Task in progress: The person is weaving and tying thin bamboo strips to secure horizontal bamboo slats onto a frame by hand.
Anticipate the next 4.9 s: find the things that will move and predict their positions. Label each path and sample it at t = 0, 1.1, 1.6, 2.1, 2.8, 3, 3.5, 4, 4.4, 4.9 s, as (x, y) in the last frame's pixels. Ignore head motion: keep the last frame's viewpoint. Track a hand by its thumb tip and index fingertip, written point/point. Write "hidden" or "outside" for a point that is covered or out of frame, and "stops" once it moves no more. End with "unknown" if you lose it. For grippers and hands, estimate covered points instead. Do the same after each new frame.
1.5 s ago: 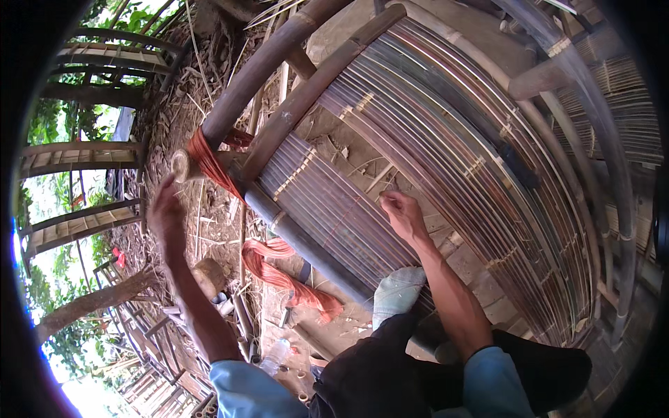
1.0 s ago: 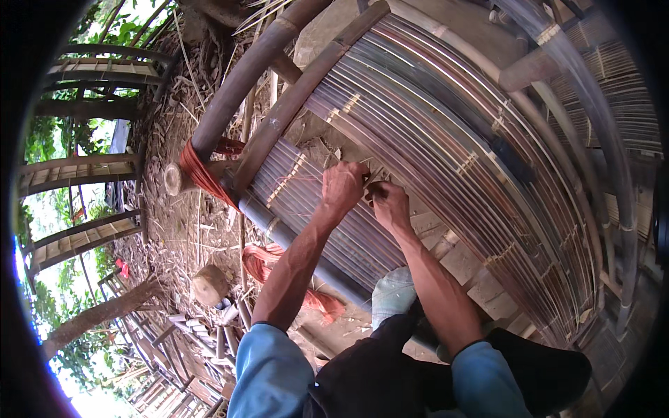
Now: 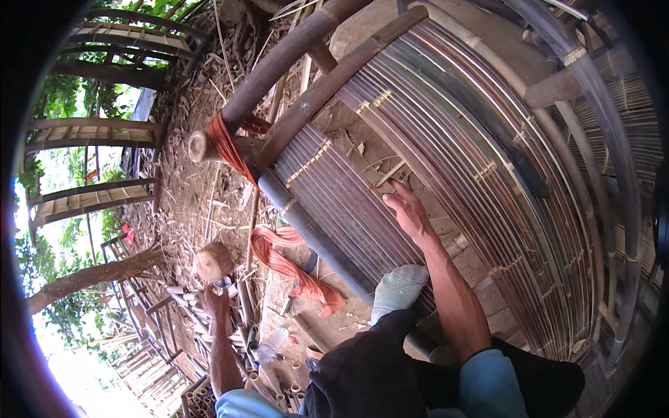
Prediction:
long thin bamboo slat: hidden (464, 266) (457, 235) (444, 272) (447, 273) (445, 268) (453, 291) stops
thin red binding string: (334, 212) hidden (312, 188) (318, 187) (321, 188) (342, 185) (386, 178) (375, 188) (343, 198) (345, 203)
left hand: (221, 285)/(215, 289) (264, 174)/(269, 197) (255, 172)/(258, 194) (255, 163)/(261, 186) (227, 156)/(242, 171) (251, 132)/(265, 130) (389, 167)/(389, 162) (378, 190)/(382, 154) (267, 215)/(252, 228) (287, 222)/(276, 211)
right hand: (385, 196)/(387, 181) (423, 205)/(428, 191) (439, 215)/(436, 199) (414, 230)/(419, 227) (415, 227)/(418, 226) (416, 219)/(419, 221) (392, 186)/(389, 180) (385, 196)/(383, 195) (399, 194)/(401, 192) (397, 200)/(401, 206)

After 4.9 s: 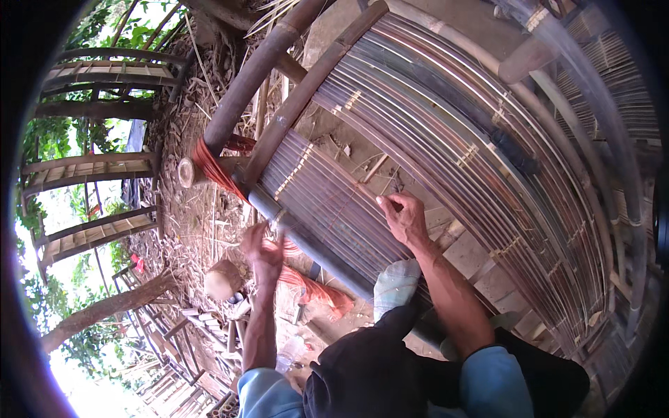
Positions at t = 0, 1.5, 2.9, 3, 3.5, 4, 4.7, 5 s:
thin red binding string: hidden hidden hidden hidden (405, 318) (433, 299) (470, 270) (470, 283)
left hand: (277, 236)/(265, 227) (415, 285)/(408, 274) (392, 303)/(395, 322) (391, 302)/(395, 320) (392, 293)/(397, 305) (389, 246)/(400, 231) (462, 259)/(458, 258) (471, 289)/(477, 275)
right hand: (378, 198)/(384, 203) (529, 305)/(530, 298) (464, 305)/(473, 295) (459, 308)/(470, 294) (418, 317)/(433, 316) (483, 290)/(480, 280) (485, 285)/(480, 281) (480, 284)/(478, 281)

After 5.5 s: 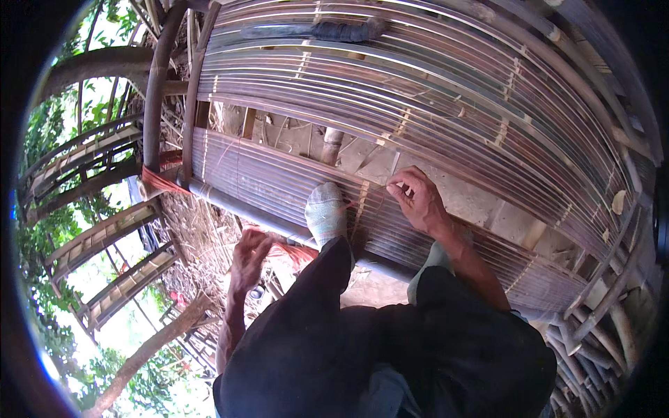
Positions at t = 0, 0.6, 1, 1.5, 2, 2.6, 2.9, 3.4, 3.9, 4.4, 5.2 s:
thin red binding string: (334, 212) (376, 215) (377, 210) (373, 214) (340, 235) (326, 241) hidden hidden hidden hidden hidden
left hand: (268, 242)/(269, 246) (325, 215)/(313, 205) (348, 231)/(343, 240) (317, 240)/(319, 242) (330, 234)/(331, 232) (314, 245)/(314, 238) (285, 220)/(278, 210) (341, 215)/(338, 208) (322, 224)/(317, 231) (345, 179)/(341, 172) (455, 257)/(469, 231)
right hand: (394, 185)/(394, 179) (400, 197)/(407, 196) (398, 198)/(398, 175) (395, 198)/(392, 186) (366, 213)/(370, 192) (345, 235)/(356, 225) (425, 230)/(433, 214) (507, 243)/(511, 240) (476, 234)/(483, 220) (473, 227)/(475, 226) (452, 264)/(460, 259)

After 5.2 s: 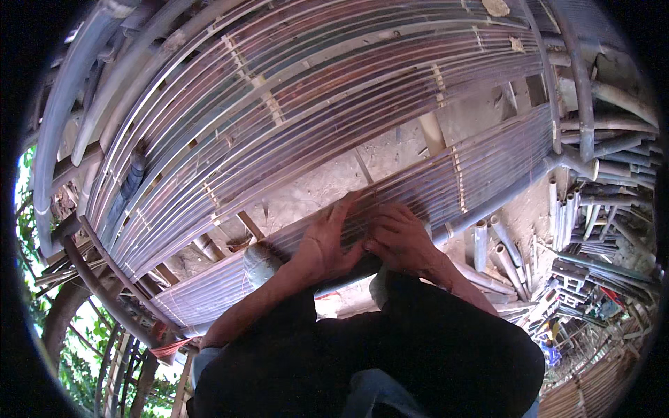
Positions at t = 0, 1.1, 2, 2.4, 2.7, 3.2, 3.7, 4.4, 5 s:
thin red binding string: hidden hidden hidden (391, 178) (384, 189) (411, 218) (423, 221) (378, 202) (389, 193)
left hand: (360, 238)/(351, 205) (231, 224)/(244, 217) (330, 193)/(328, 173) (365, 184)/(343, 185) (388, 204)/(389, 173) (398, 255)/(393, 245) (390, 242)/(390, 225) (357, 181)/(365, 173) (358, 186)/(365, 179)
right hand: (370, 241)/(373, 230) (396, 170)/(405, 165) (425, 158)/(413, 161) (424, 173)/(417, 175) (396, 194)/(392, 186) (415, 229)/(418, 226) (487, 289)/(482, 293) (391, 212)/(410, 192) (429, 198)/(417, 197)

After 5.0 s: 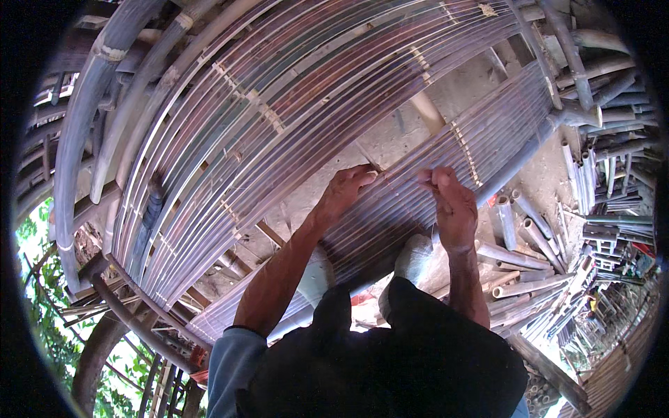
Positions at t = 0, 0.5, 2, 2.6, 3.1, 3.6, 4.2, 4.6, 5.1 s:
thin red binding string: (399, 180) (404, 204) (413, 204) hidden hidden hidden hidden hidden hidden
left hand: (370, 181)/(376, 174) (382, 187)/(372, 179) (291, 136)/(291, 132) (231, 114)/(233, 111) (216, 116)/(217, 114) (384, 100)/(377, 82) (468, 88)/(472, 75) (432, 99)/(440, 92) (380, 95)/(389, 90)
right hand: (438, 175)/(426, 177) (434, 216)/(444, 237) (515, 193)/(520, 191) (479, 77)/(478, 69) (486, 20)/(489, 18) (500, 14)/(497, 10) unknown

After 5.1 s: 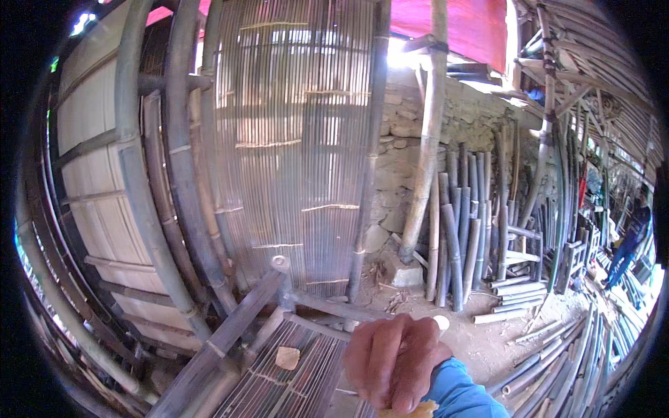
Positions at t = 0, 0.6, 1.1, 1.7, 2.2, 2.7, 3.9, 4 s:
thin red binding string: hidden hidden hidden (394, 371) (394, 371) (394, 371) (344, 376) (345, 379)
left hand: outside outside outside outside outside outside (356, 408)/(362, 406) outside
right hand: (425, 403)/(403, 406) outside (443, 417)/outside (442, 405)/(431, 405) (450, 402)/(431, 394) (405, 369)/(405, 361) (371, 369)/(365, 368) (369, 364)/(366, 361)

